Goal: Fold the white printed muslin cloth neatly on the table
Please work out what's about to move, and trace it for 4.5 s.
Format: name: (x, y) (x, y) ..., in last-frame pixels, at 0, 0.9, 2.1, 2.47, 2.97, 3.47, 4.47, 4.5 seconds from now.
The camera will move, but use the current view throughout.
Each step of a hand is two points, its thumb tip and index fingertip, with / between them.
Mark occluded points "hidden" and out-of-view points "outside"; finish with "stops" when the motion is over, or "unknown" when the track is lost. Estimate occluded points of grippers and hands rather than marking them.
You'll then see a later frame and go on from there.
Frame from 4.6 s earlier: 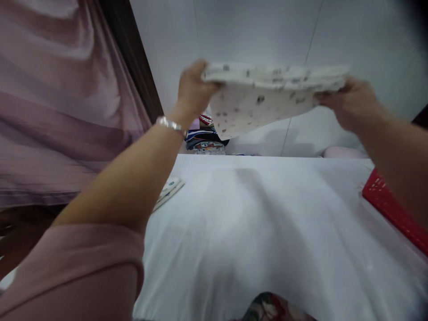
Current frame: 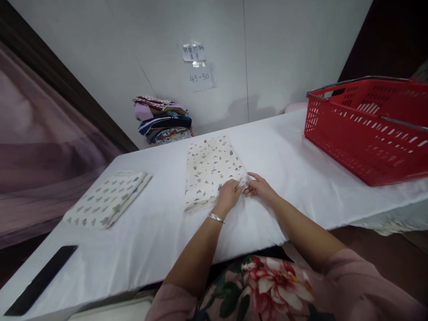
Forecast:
left hand: (242, 187)/(240, 192) (241, 186)/(239, 193) (240, 185)/(240, 190) (241, 187)/(244, 183) (241, 189)/(245, 186) (223, 195)/(228, 193) (192, 210)/(191, 205) (191, 210)/(191, 205)
right hand: (247, 183)/(247, 174) (247, 184)/(247, 173) (247, 185)/(247, 174) (248, 185)/(247, 174) (245, 181)/(248, 173) (249, 185)/(249, 175) (251, 192)/(250, 180) (251, 192)/(250, 180)

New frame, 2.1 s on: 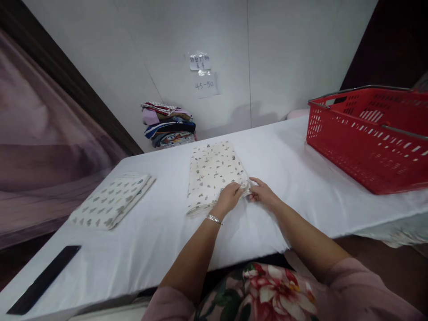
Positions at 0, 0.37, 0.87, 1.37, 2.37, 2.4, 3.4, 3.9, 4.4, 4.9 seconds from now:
white printed muslin cloth: (215, 174) (215, 174) (215, 174) (216, 174) (215, 178) (215, 178) (214, 183) (215, 184) (212, 182) (213, 186)
left hand: (242, 189)/(242, 194) (243, 192)/(246, 187) (243, 193)/(247, 190) (225, 200)/(230, 197) (193, 214)/(193, 208) (193, 214)/(193, 208) (184, 227)/(190, 219) (180, 233)/(192, 219) (183, 223)/(194, 213) (185, 224)/(193, 219)
right hand: (249, 189)/(249, 179) (250, 189)/(249, 178) (247, 186)/(249, 178) (251, 189)/(251, 179) (253, 197)/(252, 185) (253, 197)/(252, 185) (252, 207)/(247, 203) unknown

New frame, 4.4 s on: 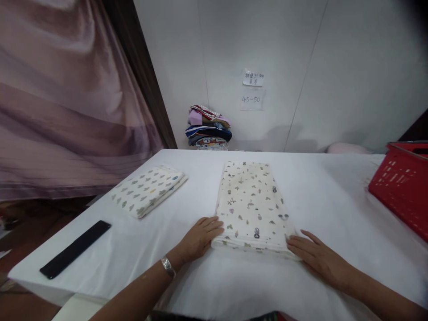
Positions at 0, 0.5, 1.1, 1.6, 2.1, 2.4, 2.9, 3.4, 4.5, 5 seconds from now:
white printed muslin cloth: (252, 204) (253, 210) (254, 223) (251, 201) (252, 202) (252, 202) (252, 197) (250, 194) (254, 194) (254, 195)
left hand: (212, 240)/(225, 232) (216, 244)/(224, 240) (214, 223)/(221, 220) (228, 176)/(228, 179) (231, 179)/(229, 181) (231, 174)/(229, 175) (230, 173)/(227, 176) (231, 174)/(228, 175) (231, 171)/(225, 171) (230, 171)/(225, 171)
right hand: (307, 260)/(288, 249) (310, 263)/(292, 251) (306, 222)/(295, 211) (274, 179)/(273, 176) (273, 184)/(273, 178) (273, 181)/(273, 174) (271, 179)/(273, 172) (266, 196)/(261, 185) (274, 175)/(275, 179) (273, 177)/(274, 179)

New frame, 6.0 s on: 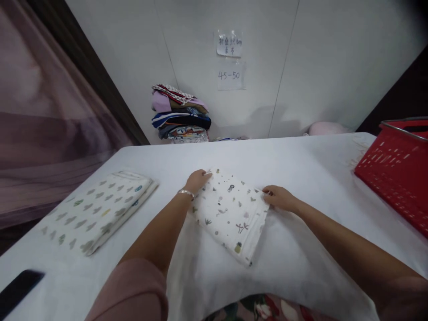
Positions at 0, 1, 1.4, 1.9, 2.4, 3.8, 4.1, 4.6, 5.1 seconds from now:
left hand: (210, 174)/(206, 175) (215, 208)/(212, 198) (255, 246)/(252, 234) (259, 242)/(255, 233) (261, 240)/(256, 232) (251, 234)/(251, 234) (248, 231)/(248, 231) (257, 241)/(254, 234) (243, 229)/(245, 226)
right hand: (265, 197)/(261, 195) (250, 220)/(257, 222) (268, 224)/(264, 223) (269, 239)/(263, 235) (269, 240)/(261, 235) (265, 241)/(265, 243) (262, 239)/(264, 237) (265, 242)/(266, 231) (258, 242)/(262, 243)

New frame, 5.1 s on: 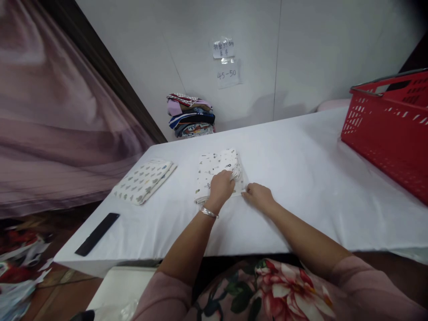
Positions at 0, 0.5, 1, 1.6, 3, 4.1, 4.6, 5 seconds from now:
left hand: (230, 180)/(232, 179) (235, 191)/(238, 188) (244, 194)/(242, 190) (199, 207)/(198, 194) (194, 194)/(198, 187) (224, 204)/(224, 201) (225, 205)/(229, 201) (205, 206)/(208, 204)
right hand: (244, 192)/(248, 194) (243, 192)/(247, 193) (243, 183)/(244, 181) (243, 189)/(245, 182) (236, 191)/(239, 179) (235, 193)/(237, 182) stops

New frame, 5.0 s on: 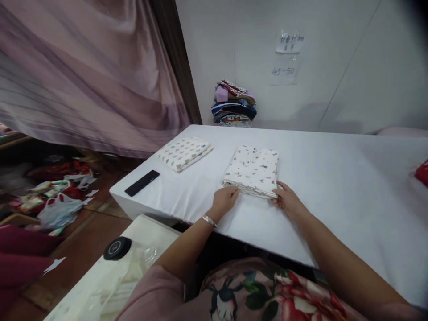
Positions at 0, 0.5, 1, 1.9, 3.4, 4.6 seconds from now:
left hand: (237, 191)/(239, 190) (222, 181)/(223, 179) (249, 191)/(252, 177) (261, 194)/(267, 179) (259, 184)/(266, 177) (261, 195)/(269, 185)
right hand: (273, 191)/(273, 182) (270, 192)/(274, 181) (269, 192)/(276, 182) (270, 183)/(276, 176) (260, 196)/(266, 196) (271, 196)/(271, 196)

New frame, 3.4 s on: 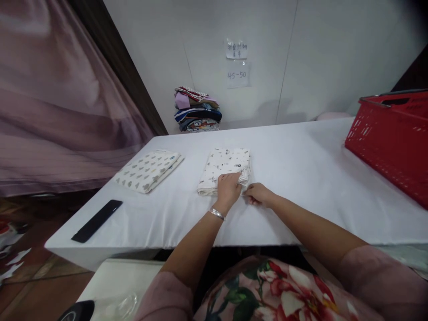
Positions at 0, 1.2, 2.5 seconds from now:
white printed muslin cloth: (225, 170) (227, 173) (223, 184)
left hand: (237, 184)/(242, 175) (241, 194)/(246, 182) (213, 203)/(222, 192)
right hand: (241, 195)/(246, 194) (250, 193)/(250, 193) (254, 168)/(251, 168)

